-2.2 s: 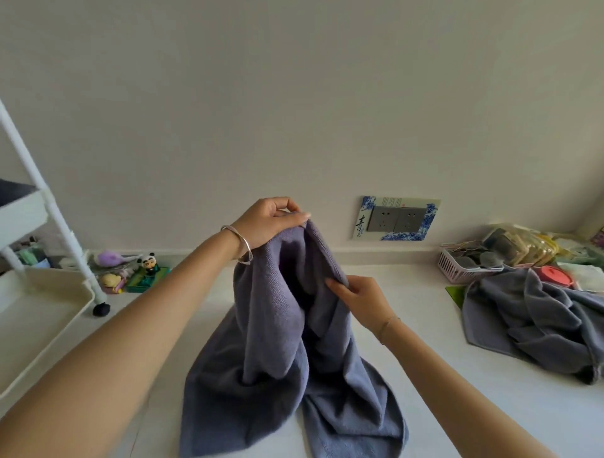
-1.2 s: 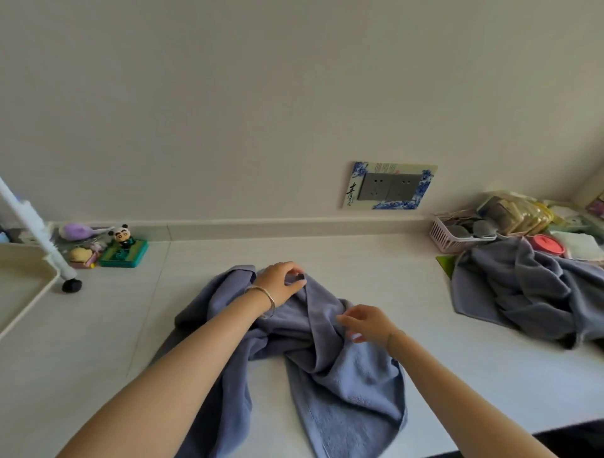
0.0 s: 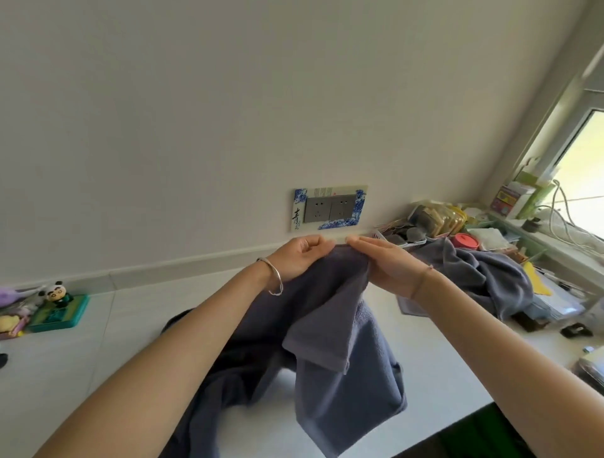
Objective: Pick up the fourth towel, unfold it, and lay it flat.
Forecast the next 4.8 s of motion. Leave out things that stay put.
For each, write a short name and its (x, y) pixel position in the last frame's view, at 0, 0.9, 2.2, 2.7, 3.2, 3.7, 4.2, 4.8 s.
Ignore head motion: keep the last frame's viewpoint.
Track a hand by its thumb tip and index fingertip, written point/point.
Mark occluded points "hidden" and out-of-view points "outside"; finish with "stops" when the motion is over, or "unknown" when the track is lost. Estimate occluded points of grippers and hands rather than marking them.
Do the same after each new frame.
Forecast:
gray-purple towel: (293, 330) (392, 276) (346, 306) (322, 340) (322, 340) (297, 334) (275, 341) (254, 348)
left hand: (334, 243)/(335, 259) (339, 201)/(340, 218) (366, 304)/(356, 288) (353, 324)/(335, 306) (237, 322)/(218, 311) (150, 346)/(157, 352) (153, 360)/(153, 366) (142, 369)/(138, 352)
right hand: (345, 242)/(331, 250) (413, 223)/(407, 227) (423, 281)/(424, 268) (387, 322)/(378, 305) (277, 322)/(277, 305) (186, 341)/(196, 325) (191, 318)/(196, 324) (178, 341)/(179, 325)

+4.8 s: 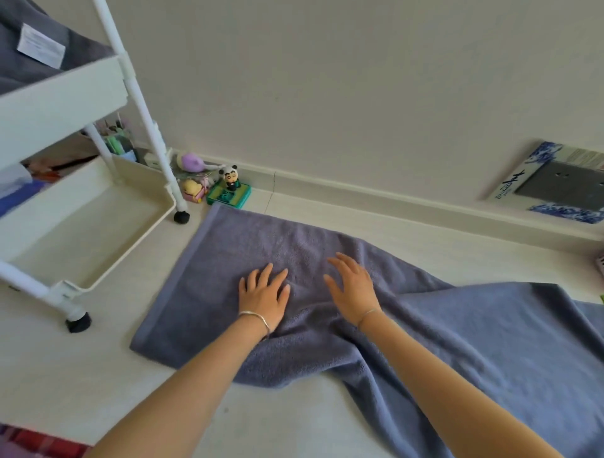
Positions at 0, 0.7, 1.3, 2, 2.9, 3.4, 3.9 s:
gray-purple towel: (425, 335) (410, 344) (418, 377) (411, 379) (362, 391) (371, 377) (371, 377)
left hand: (286, 283)/(284, 264) (236, 318)/(225, 301) (174, 331)/(163, 325) (179, 348)/(164, 319) (118, 344)/(98, 336) (209, 343)/(204, 306) (330, 338)/(315, 306)
right hand: (326, 274)/(329, 257) (268, 388)/(261, 351) (274, 413)/(279, 355) (257, 399)/(267, 359) (261, 353)/(268, 330) (259, 377)/(266, 327) (375, 366)/(376, 330)

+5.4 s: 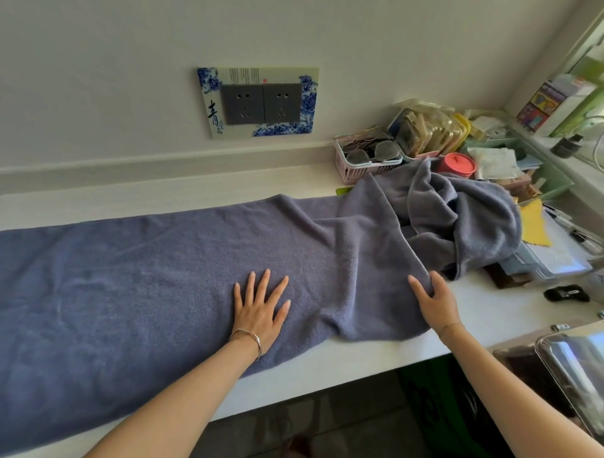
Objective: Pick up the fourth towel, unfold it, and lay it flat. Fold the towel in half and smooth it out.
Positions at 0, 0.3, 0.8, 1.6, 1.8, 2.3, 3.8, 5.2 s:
gray-purple towel: (179, 297) (193, 302) (188, 307) (37, 297) (37, 297) (92, 291) outside outside
left hand: (286, 295)/(280, 286) (288, 309)/(284, 275) (289, 305)/(285, 272) (177, 297)/(174, 272) (206, 286)/(221, 274) (214, 268)/(240, 289) outside (5, 341)/(7, 335)
right hand: (411, 277)/(421, 292) (438, 277)/(450, 289) (386, 249)/(377, 250) (264, 275)/(270, 251) (301, 276)/(304, 253) (226, 243)/(243, 249) outside (69, 291)/(100, 283)

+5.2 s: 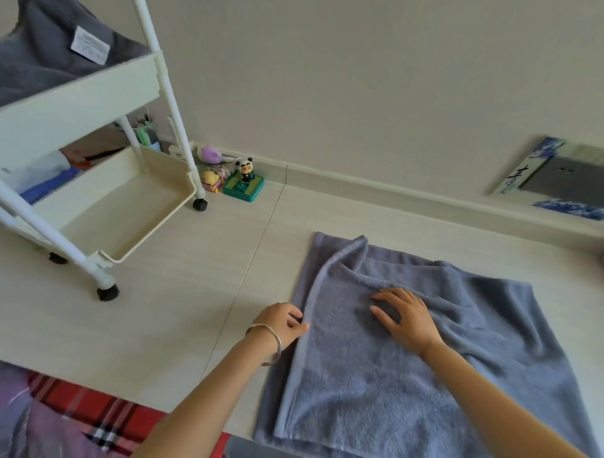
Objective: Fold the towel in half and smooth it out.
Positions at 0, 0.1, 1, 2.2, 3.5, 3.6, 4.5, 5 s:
gray-purple towel: (411, 364) (424, 368) (387, 330) (432, 415) (477, 454) (475, 447) (516, 363) outside
left hand: (308, 323)/(300, 314) (311, 323)/(301, 311) (294, 326)/(286, 335) (298, 357)/(277, 339) (351, 377)/(358, 343) (359, 376)/(357, 345) (414, 294)/(403, 271) (417, 297)/(400, 268)
right hand: (373, 305)/(374, 300) (369, 291)/(375, 290) (333, 235)/(337, 240) (327, 349)/(330, 332) (363, 454)/(362, 452) (365, 454)/(363, 454) (522, 321)/(529, 324) (532, 302)/(511, 308)

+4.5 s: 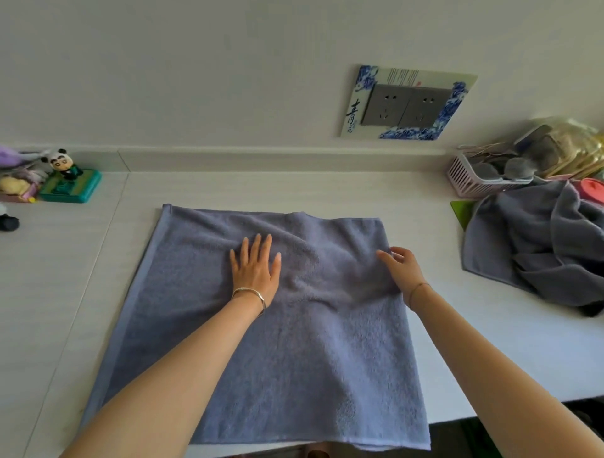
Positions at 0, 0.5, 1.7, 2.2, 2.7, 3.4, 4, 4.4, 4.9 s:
gray-purple towel: (274, 316) (286, 309) (290, 299) (289, 298) (293, 290) (291, 296) (300, 294) (300, 303) (292, 311)
left hand: (277, 255)/(267, 234) (278, 257)/(262, 233) (304, 231)/(290, 210) (305, 230)/(290, 210) (310, 220)/(302, 213) (310, 217)/(304, 203) (325, 247)/(314, 235) (324, 255)/(312, 234) (324, 258)/(315, 233)
right hand: (375, 250)/(385, 250) (373, 232)/(366, 240) (378, 235)/(370, 239) (384, 234)/(398, 218) (374, 202)/(386, 201) (378, 219)/(386, 212) (400, 270)/(382, 273) (405, 272)/(383, 270) (423, 267)/(419, 271)

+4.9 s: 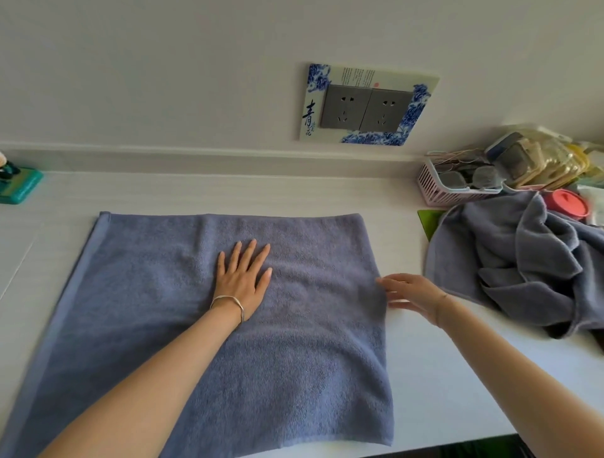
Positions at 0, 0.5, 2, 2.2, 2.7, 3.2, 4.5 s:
gray-purple towel: (231, 326) (226, 323) (243, 299) (243, 299) (243, 299) (243, 299) (227, 312)
left hand: (268, 269)/(265, 242) (287, 270)/(283, 244) (296, 262)/(288, 232) (298, 254)/(289, 226) (301, 242)/(294, 222) (236, 283)/(223, 265) (225, 348)/(220, 313)
right hand: (377, 280)/(376, 284) (370, 328)/(361, 317) (369, 247)/(376, 235) (305, 250)/(299, 231) (324, 227)/(330, 209) (348, 287)/(357, 261) (386, 375)/(406, 364)

